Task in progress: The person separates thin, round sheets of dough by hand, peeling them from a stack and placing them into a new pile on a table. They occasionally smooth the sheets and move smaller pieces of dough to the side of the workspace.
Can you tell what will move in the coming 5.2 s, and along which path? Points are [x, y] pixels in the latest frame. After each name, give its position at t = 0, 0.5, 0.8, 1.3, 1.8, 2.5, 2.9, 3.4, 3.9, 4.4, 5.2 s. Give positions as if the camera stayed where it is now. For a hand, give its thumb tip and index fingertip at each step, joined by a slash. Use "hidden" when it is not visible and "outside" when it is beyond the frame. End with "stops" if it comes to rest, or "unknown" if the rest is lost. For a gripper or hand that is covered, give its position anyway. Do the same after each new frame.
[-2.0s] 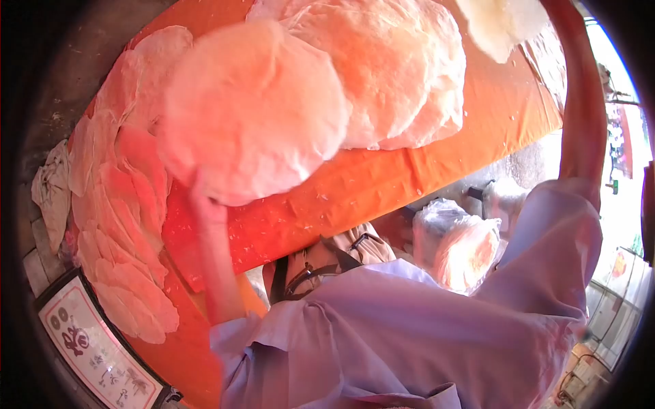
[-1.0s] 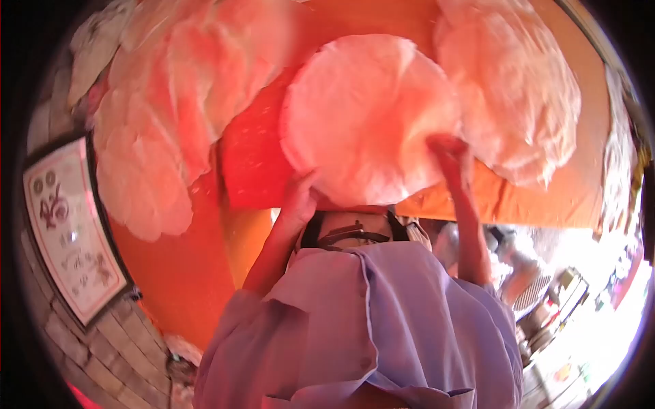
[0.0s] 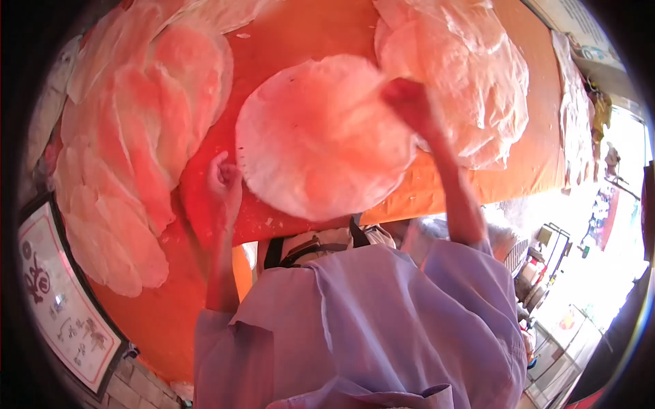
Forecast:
thin round dough sheet: [325, 138] [459, 44] [443, 52] [443, 52] [443, 52] [443, 52] [443, 52] [443, 52] [443, 52] [443, 52] hidden
thin round dough sheet: hidden hidden hidden hidden hidden [123, 212] [119, 216] [120, 215] [119, 202] [128, 205] [514, 60]
thin round dough sheet: hidden hidden hidden [124, 226] [125, 234] [136, 226] [134, 234] [136, 232] [135, 232] [110, 261] [140, 130]
left hand: [240, 169]/[227, 155] [163, 167]/[145, 153] [153, 177]/[148, 172] [140, 216]/[124, 213] [130, 244]/[125, 240] [110, 206]/[104, 208] [104, 212]/[101, 210] [105, 206]/[106, 204] [103, 213]/[103, 214] [84, 268]/[80, 263] [61, 116]/[52, 99]
right hand: [386, 94]/[388, 92] [510, 72]/[535, 71] [303, 118]/[302, 99] [236, 176]/[232, 162] [124, 186]/[130, 184] [103, 191]/[107, 191] [102, 197]/[106, 201] [101, 201]/[106, 201] [108, 195]/[113, 190] [114, 186]/[110, 178] [496, 66]/[493, 50]

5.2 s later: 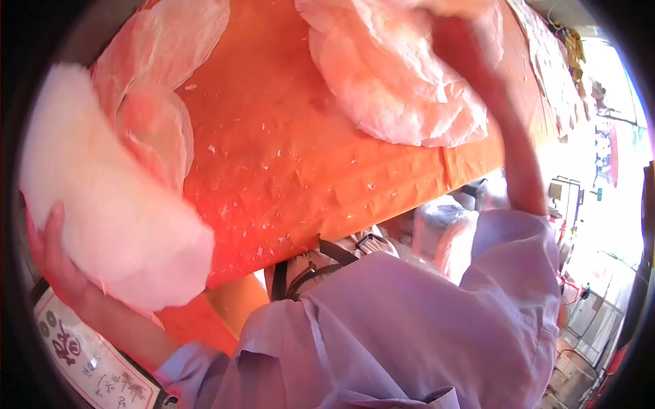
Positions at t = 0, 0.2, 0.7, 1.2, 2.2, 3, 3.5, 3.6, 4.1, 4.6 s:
thin round dough sheet: [450, 18] [410, 60] hidden hidden hidden hidden hidden hidden hidden hidden
thin round dough sheet: [113, 204] [194, 83] [389, 50] stops
thin round dough sheet: hidden hidden hidden [129, 325] [126, 298] [97, 222] hidden hidden hidden hidden
thin round dough sheet: hidden hidden hidden [105, 315] [105, 315] [108, 306] [101, 303] [99, 302] [84, 326] [88, 277]
thin round dough sheet: hidden hidden hidden hidden hidden hidden hidden hidden [106, 222] [138, 180]
right hand: [430, 32]/[421, 17] [386, 119]/[390, 94] [341, 189]/[337, 167] [234, 227]/[220, 214] [117, 270]/[121, 256] [79, 193]/[80, 190] unknown

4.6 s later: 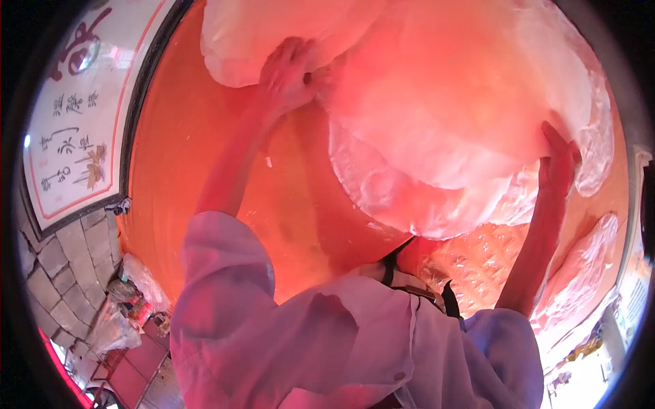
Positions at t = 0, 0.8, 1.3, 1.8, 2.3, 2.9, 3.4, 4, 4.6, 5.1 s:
thin round dough sheet: [281, 36] [458, 158] [588, 325] [534, 278] [542, 301] [537, 274] [571, 320] [553, 328] [547, 335] [547, 335]
thin round dough sheet: [450, 92] [603, 324] [549, 301] [549, 301] [549, 301] [549, 301] [549, 301] hidden hidden hidden
thin round dough sheet: hidden hidden hidden hidden hidden [489, 267] [513, 259] [520, 280] [526, 291] [538, 288]
left hand: [317, 67]/[314, 40] [428, 154]/[436, 119] [600, 331]/[616, 302] [512, 280]/[517, 257] [519, 301]/[522, 287] [491, 269]/[499, 258] [492, 270]/[492, 239] [508, 293]/[513, 269] [512, 311]/[518, 288] [513, 301]/[520, 287]

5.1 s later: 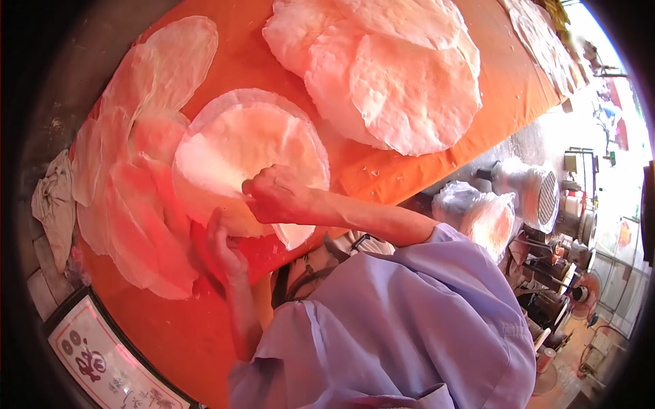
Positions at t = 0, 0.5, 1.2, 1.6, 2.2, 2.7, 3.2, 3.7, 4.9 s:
thin round dough sheet: [251, 158] [446, 8] [402, 51] hidden hidden hidden hidden hidden hidden
thin round dough sheet: [246, 204] [239, 175] [248, 104] [403, 6] hidden hidden hidden hidden hidden
thin round dough sheet: hidden hidden hidden hidden [311, 87] [305, 85] [329, 35] [414, 22] [214, 92]
left hand: [222, 223]/[222, 205] [221, 240]/[213, 223] [230, 208]/[233, 196] [223, 189]/[246, 173] [263, 160]/[263, 153] [262, 162]/[261, 155] [258, 159]/[263, 155] [250, 179]/[251, 174] [144, 249]/[139, 245]
right hand: [254, 204]/[261, 198] outside [300, 95]/[302, 93] outside [406, 26]/[406, 14] [376, 16]/[385, 4] [344, 14]/[344, 8] [459, 48]/[469, 55] [159, 193]/[172, 167]

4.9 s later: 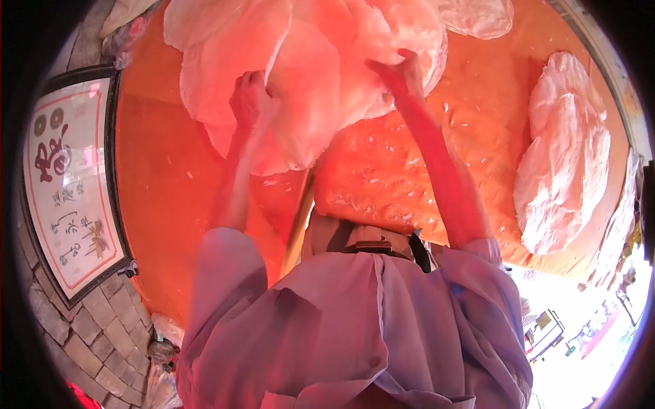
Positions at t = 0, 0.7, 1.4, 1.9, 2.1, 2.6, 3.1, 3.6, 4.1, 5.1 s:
thin round dough sheet: [281, 77] [324, 71] [367, 98] [599, 190] [560, 175] stops
thin round dough sheet: hidden hidden hidden [289, 40] [289, 44] [289, 43] [324, 52] [383, 98] [399, 106] [399, 106]
left hand: [265, 87]/[263, 76] [284, 130]/[280, 126] [468, 184]/[466, 168] [372, 96]/[360, 71] [365, 98]/[359, 70] [336, 83]/[342, 63] [374, 108]/[370, 106] [380, 178]/[377, 186] [337, 222]/[337, 232] [296, 294]/[297, 301]
right hand: [368, 63]/[394, 56] [391, 60]/[392, 62] [466, 151]/[462, 147] unknown

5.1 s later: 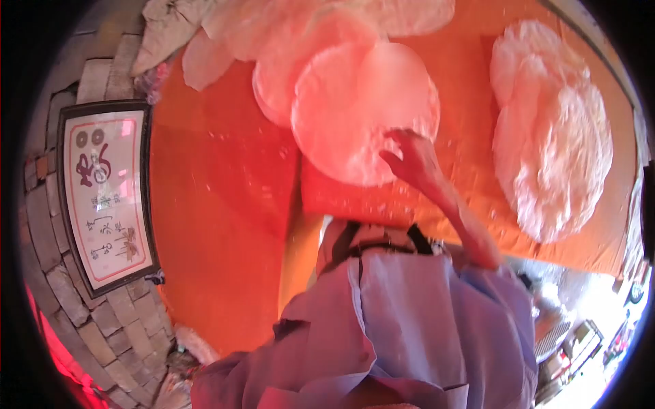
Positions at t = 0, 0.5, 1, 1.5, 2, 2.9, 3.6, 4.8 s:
thin round dough sheet: [365, 112] [360, 102] [365, 122] [371, 113] [549, 119] [543, 156] hidden hidden
thin round dough sheet: hidden hidden hidden [317, 160] [381, 132] [559, 76] [460, 65] hidden
thin round dough sheet: hidden hidden hidden hidden [308, 68] [308, 68] [278, 86] [549, 100]
thin round dough sheet: hidden hidden hidden hidden hidden hidden [327, 57] [305, 95]
left hand: [281, 280]/[284, 289] [300, 184]/[318, 186] [306, 153]/[316, 138] [318, 155]/[325, 144] [329, 158]/[333, 148] [270, 118]/[268, 117] [287, 114]/[292, 110] [284, 141]/[286, 130]
right hand: [381, 159]/[385, 137] [369, 169]/[365, 168] [330, 174]/[340, 158] [359, 147]/[363, 147] [597, 135]/[607, 139] [599, 120]/[618, 128] [318, 87]/[331, 68] [583, 107]/[595, 111]

